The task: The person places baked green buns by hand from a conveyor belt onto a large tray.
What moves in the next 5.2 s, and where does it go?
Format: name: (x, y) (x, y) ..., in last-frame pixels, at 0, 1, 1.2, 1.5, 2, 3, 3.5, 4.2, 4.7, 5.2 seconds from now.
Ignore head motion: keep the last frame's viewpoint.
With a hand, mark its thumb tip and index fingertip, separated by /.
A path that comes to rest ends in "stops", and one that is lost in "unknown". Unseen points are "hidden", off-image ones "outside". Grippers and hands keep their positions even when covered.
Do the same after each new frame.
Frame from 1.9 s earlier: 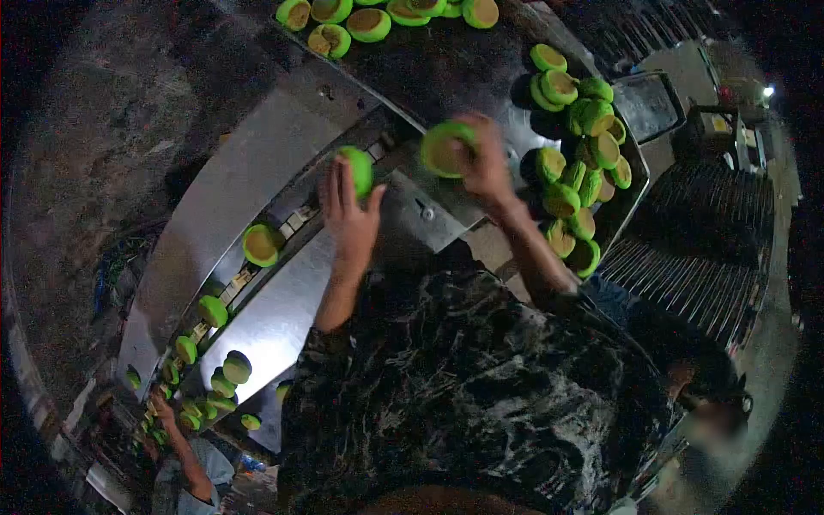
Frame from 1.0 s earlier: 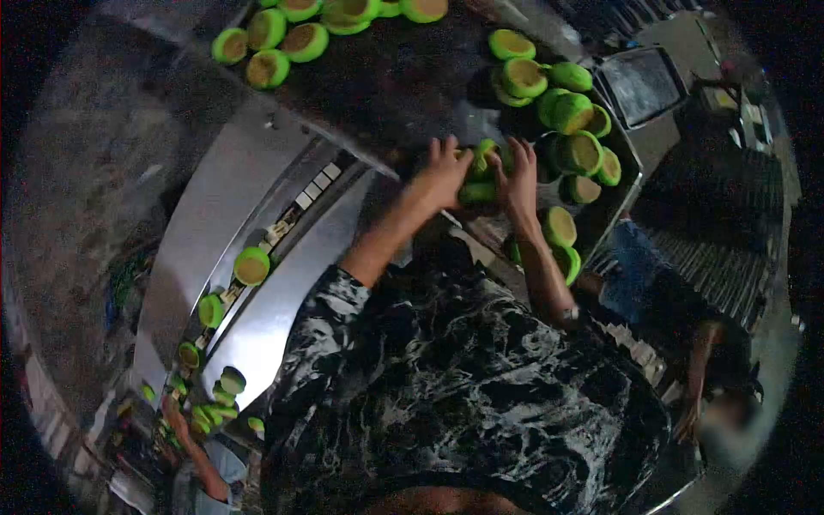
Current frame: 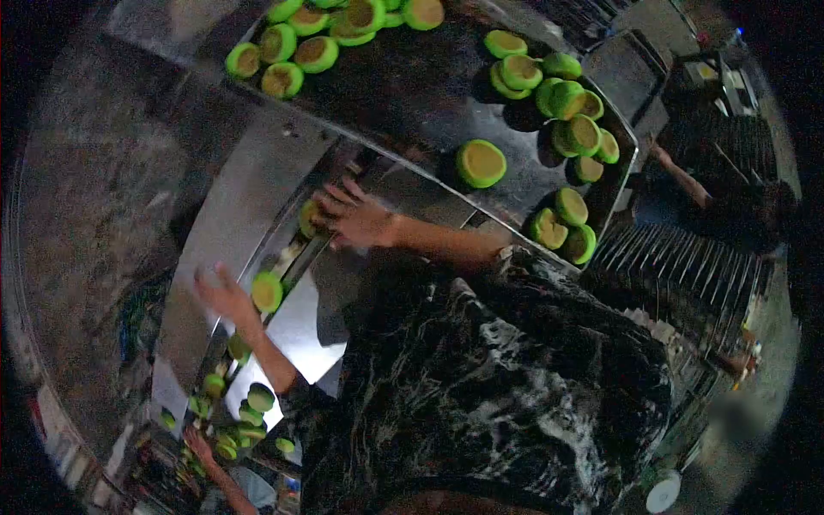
green bun: (480, 164) (327, 224) (317, 225) hidden hidden hidden hidden hidden hidden hidden
green bun: hidden (409, 126) (424, 101) (424, 101) (424, 101) hidden hidden hidden hidden hidden
green bun: (315, 54) (315, 54) (315, 54) (406, 37) (306, 229) hidden hidden hidden hidden hidden
green bun: hidden (465, 3) (465, 3) (444, 15) (367, 152) hidden hidden hidden hidden hidden
green bun: hidden hidden hidden hidden (455, 100) (384, 157) (356, 180) hidden hidden hidden
green bun: hidden hidden hidden hidden hidden hidden (453, 106) (410, 152) hidden hidden
green bun: hidden hidden hidden hidden (517, 63) (522, 64) (490, 60) (429, 133) hidden hidden
green bun: hidden hidden hidden hidden hidden hidden hidden hidden (441, 115) (421, 131)
green bun: hidden hidden hidden hidden hidden hidden hidden hidden (470, 97) (440, 120)
green bun: hidden hidden hidden hidden hidden hidden hidden hidden (489, 77) (473, 64)
left hand: (230, 270)/(213, 271) (314, 231)/(302, 231) (322, 165)/(301, 158) (403, 58)/(397, 34) (316, 233)/(287, 236) (382, 163)/(361, 153) (439, 138)/(432, 120) (561, 113)/(549, 101) (427, 132)/(419, 119) (482, 59)/(463, 59)
right hand: (339, 227)/(325, 201) (400, 183)/(384, 157) (413, 69)/(410, 42) (447, 36)/(448, 11) (376, 168)/(364, 142) (492, 82)/(496, 64) (496, 71)/(488, 57) (566, 102)/(561, 91) (476, 99)/(468, 90) (525, 79)/(526, 60)

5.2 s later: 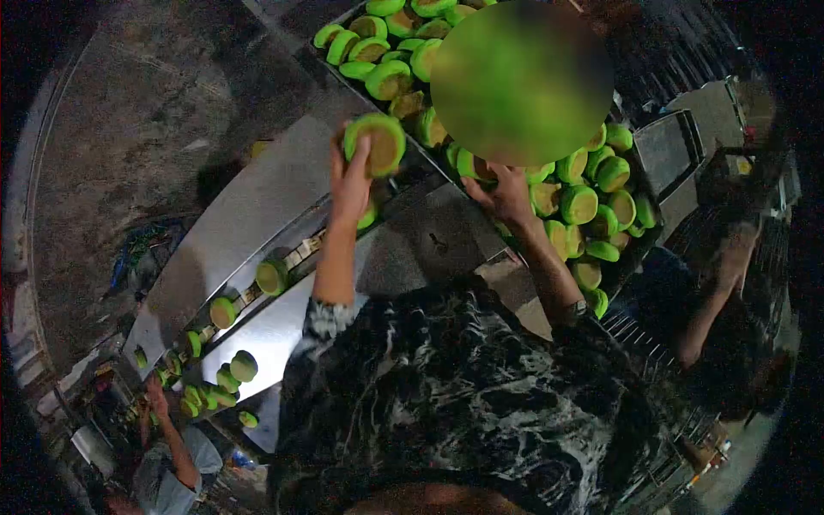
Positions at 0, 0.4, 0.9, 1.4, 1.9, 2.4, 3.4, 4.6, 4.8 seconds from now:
green bun: (373, 144) (302, 194) (376, 193) (301, 253) hidden hidden hidden hidden hidden
green bun: (476, 165) (375, 193) (302, 242) (302, 242) hidden hidden hidden hidden hidden
green bun: hidden hidden (496, 157) (369, 206) (369, 206) hidden hidden hidden hidden
green bun: hidden (442, 128) (442, 128) (442, 128) (361, 210) (286, 266) hidden hidden hidden
green bun: hidden hidden hidden (474, 91) (416, 182) (372, 210) hidden hidden hidden
green bun: hidden hidden hidden hidden (400, 80) (409, 74) (281, 260) hidden hidden
green bun: hidden hidden (444, 64) (444, 64) (444, 64) (439, 60) (345, 205) hidden hidden
green bun: hidden hidden hidden hidden hidden hidden hidden (406, 125) (345, 217)
green bun: hidden hidden hidden hidden hidden hidden hidden (446, 105) (397, 195)
left hand: (377, 142)/(363, 133) (290, 197)/(285, 190) (380, 187)/(362, 181) (433, 125)/(420, 104) (375, 222)/(351, 202) (405, 93)/(391, 72) (425, 118)/(425, 100) (393, 139)/(377, 127) (342, 217)/(325, 209)
right hand: (468, 179)/(479, 140) (393, 202)/(384, 178) (481, 168)/(495, 139) (474, 121)/(473, 103) (423, 182)/(422, 156) (437, 60)/(458, 33) (473, 106)/(456, 74) (452, 116)/(452, 97) (407, 203)/(401, 178)

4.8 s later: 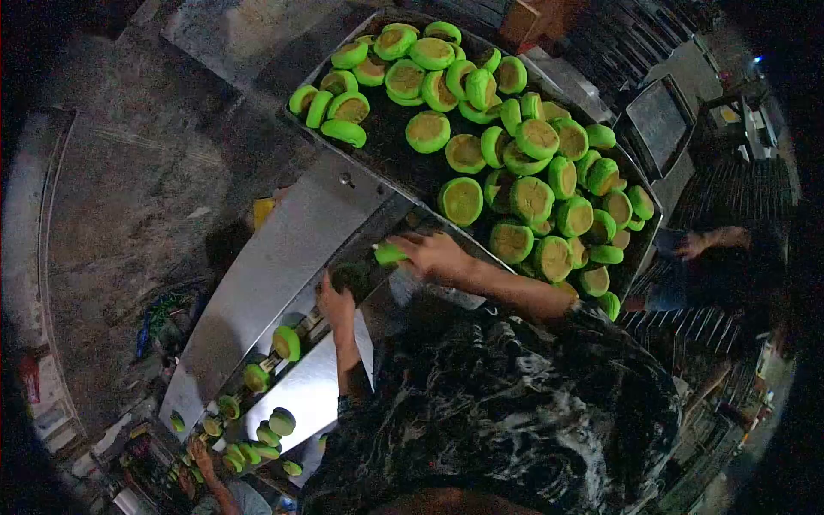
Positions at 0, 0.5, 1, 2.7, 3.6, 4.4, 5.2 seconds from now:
green bun: (348, 281) (293, 342) hidden hidden hidden hidden hidden
green bun: (393, 254) (343, 279) (343, 279) hidden hidden hidden hidden
green bun: (460, 201) (475, 197) (330, 274) hidden hidden hidden hidden
green bun: (465, 153) (464, 156) (390, 239) hidden hidden hidden hidden
green bun: (427, 131) (427, 131) (427, 131) (355, 277) hidden hidden hidden
left hand: (345, 276)/(327, 270) (471, 207)/(458, 184) (339, 265)/(322, 255) (283, 230)/(254, 222) (408, 248)/(375, 217) (361, 291)/(329, 273) (345, 219)/(317, 207)
right hand: (403, 260)/(393, 236) (461, 160)/(458, 141) (395, 258)/(379, 245) (368, 256)/(359, 242) (452, 247)/(437, 228) (479, 227)/(469, 213) (401, 208)/(381, 180)

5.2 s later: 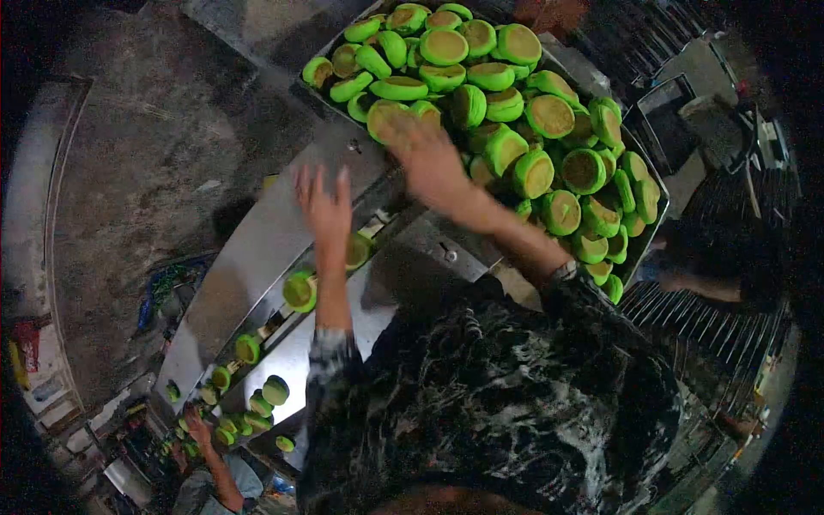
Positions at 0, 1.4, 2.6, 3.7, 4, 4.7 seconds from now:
green bun: hidden hidden (426, 122) (427, 142) (381, 189) (299, 291)
green bun: hidden (516, 182) (516, 182) (516, 182) (472, 171) (357, 233)
left hand: (348, 179)/(321, 168) (360, 241)/(340, 228) (378, 186)/(361, 167) (439, 149)/(434, 118) (410, 204)/(386, 174) (409, 126)/(389, 109)
right hand: (404, 170)/(385, 142) (413, 225)/(399, 200) (424, 213)/(417, 189) (456, 187)/(453, 180) (468, 175)/(463, 158) (498, 179)/(491, 152)

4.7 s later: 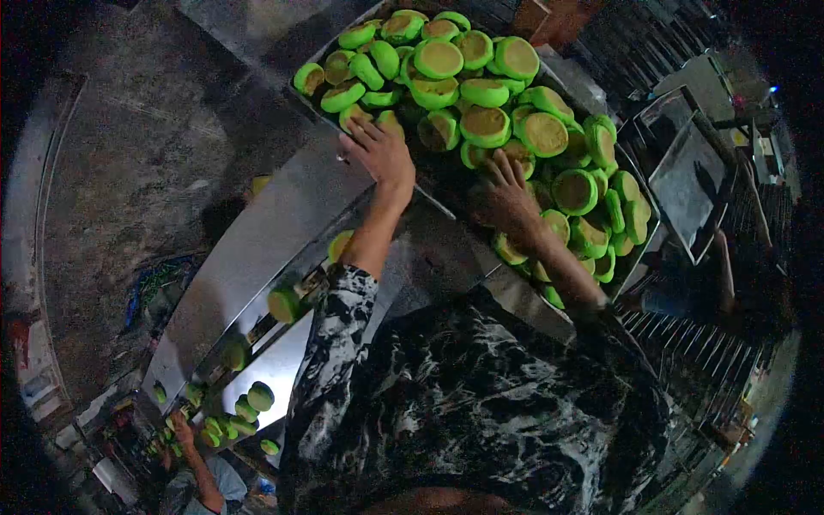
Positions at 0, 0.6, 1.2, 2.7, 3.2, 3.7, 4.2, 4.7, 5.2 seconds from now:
green bun: (388, 127) (316, 278) (255, 332) hidden hidden hidden hidden hidden hidden
green bun: (489, 196) (389, 212) (309, 285) hidden hidden hidden hidden hidden hidden
green bun: hidden (438, 131) (351, 186) hidden hidden hidden hidden hidden hidden
green bun: hidden (479, 156) (439, 181) hidden hidden hidden hidden hidden hidden
green bun: hidden hidden hidden (326, 107) (327, 165) (286, 285) hidden hidden hidden
green bun: hidden hidden hidden (469, 148) (412, 171) (339, 241) (339, 241) hidden hidden
green bun: hidden hidden hidden hidden hidden (391, 146) (340, 263) (275, 311) hidden
green bun: hidden hidden hidden hidden hidden (450, 115) (387, 209) (328, 264) (328, 264)
green bun: hidden hidden hidden hidden hidden hidden hidden (462, 148) (328, 262)
green bun: hidden hidden hidden hidden hidden hidden hidden (503, 158) (384, 212)
left hand: (400, 140)/(381, 122) (354, 242)/(335, 229) (374, 192)/(338, 180) (354, 110)/(329, 99) (329, 153)/(314, 143) (372, 166)/(351, 144) (354, 275)/(337, 262) (468, 147)/(452, 132) (338, 257)/(319, 245)
right hand: (487, 196)/(482, 169) (392, 238)/(384, 213) (439, 193)/(444, 154) (390, 177)/(383, 160) (418, 169)/(408, 139) (446, 159)/(435, 135) (394, 213)/(384, 191) (505, 168)/(497, 142) (389, 222)/(381, 207)

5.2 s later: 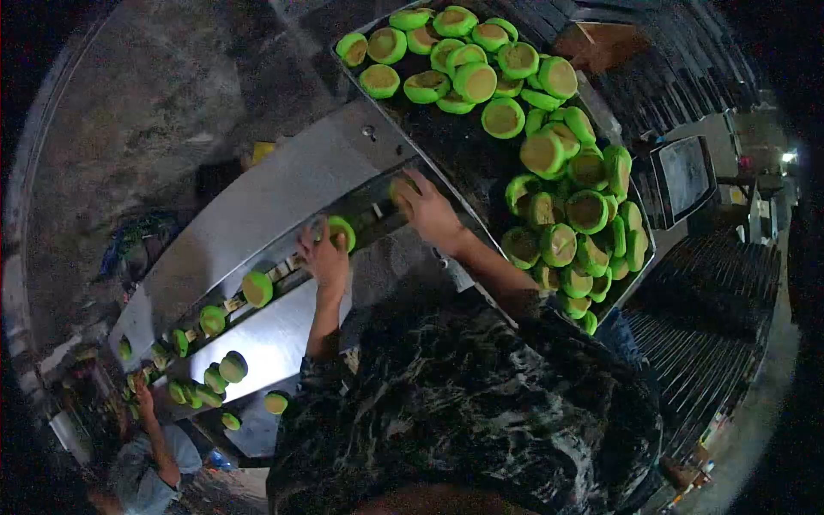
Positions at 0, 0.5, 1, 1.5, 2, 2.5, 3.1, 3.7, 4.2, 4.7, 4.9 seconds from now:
green bun: (337, 236) (263, 283) hidden hidden hidden hidden hidden hidden hidden hidden hidden
green bun: (404, 194) (331, 237) (260, 284) hidden hidden hidden hidden hidden hidden hidden hidden
green bun: (426, 86) (433, 75) (313, 243) (254, 280) hidden hidden hidden hidden hidden hidden hidden
green bun: (475, 82) (485, 76) (411, 186) (326, 236) hidden hidden hidden hidden hidden hidden hidden
green bun: hidden (459, 98) (459, 98) (439, 125) (324, 245) (324, 245) hidden hidden hidden hidden hidden
green bun: (503, 117) (503, 117) (503, 117) (492, 136) (412, 193) (326, 242) hidden hidden hidden hidden hidden
green bun: hidden hidden hidden hidden (525, 193) (468, 194) (324, 240) hidden hidden hidden hidden
green bun: hidden hidden (528, 149) (528, 149) (528, 149) (514, 170) (403, 200) (403, 200) hidden hidden hidden
green bun: hidden hidden hidden hidden hidden hidden hidden (349, 220) (280, 269) hidden hidden
green bun: hidden hidden hidden hidden hidden hidden (543, 209) (429, 209) (345, 228) (345, 228) hidden
green bun: hidden hidden hidden hidden hidden hidden hidden hidden (519, 255) (340, 228) (310, 253)
green bun: hidden hidden hidden hidden hidden hidden hidden (549, 202) (553, 222) (422, 193) (378, 215)
left hand: (345, 233)/(327, 217) (425, 93)/(425, 72) (345, 205)/(327, 190) (432, 123)/(420, 112) (400, 187)/(389, 170) (458, 215)/(455, 190) (483, 237)/(486, 219) (365, 242)/(350, 223) (523, 266)/(517, 252) (347, 250)/(347, 245) (339, 252)/(333, 243)
right hand: (410, 205)/(404, 189) (474, 100)/(491, 72) (421, 212)/(405, 192) (491, 151)/(498, 126) (440, 201)/(444, 179) (506, 176)/(518, 150) (493, 229)/(487, 211) (432, 225)/(436, 192) (561, 221)/(559, 201) (435, 211)/(431, 183) (420, 200)/(409, 179)

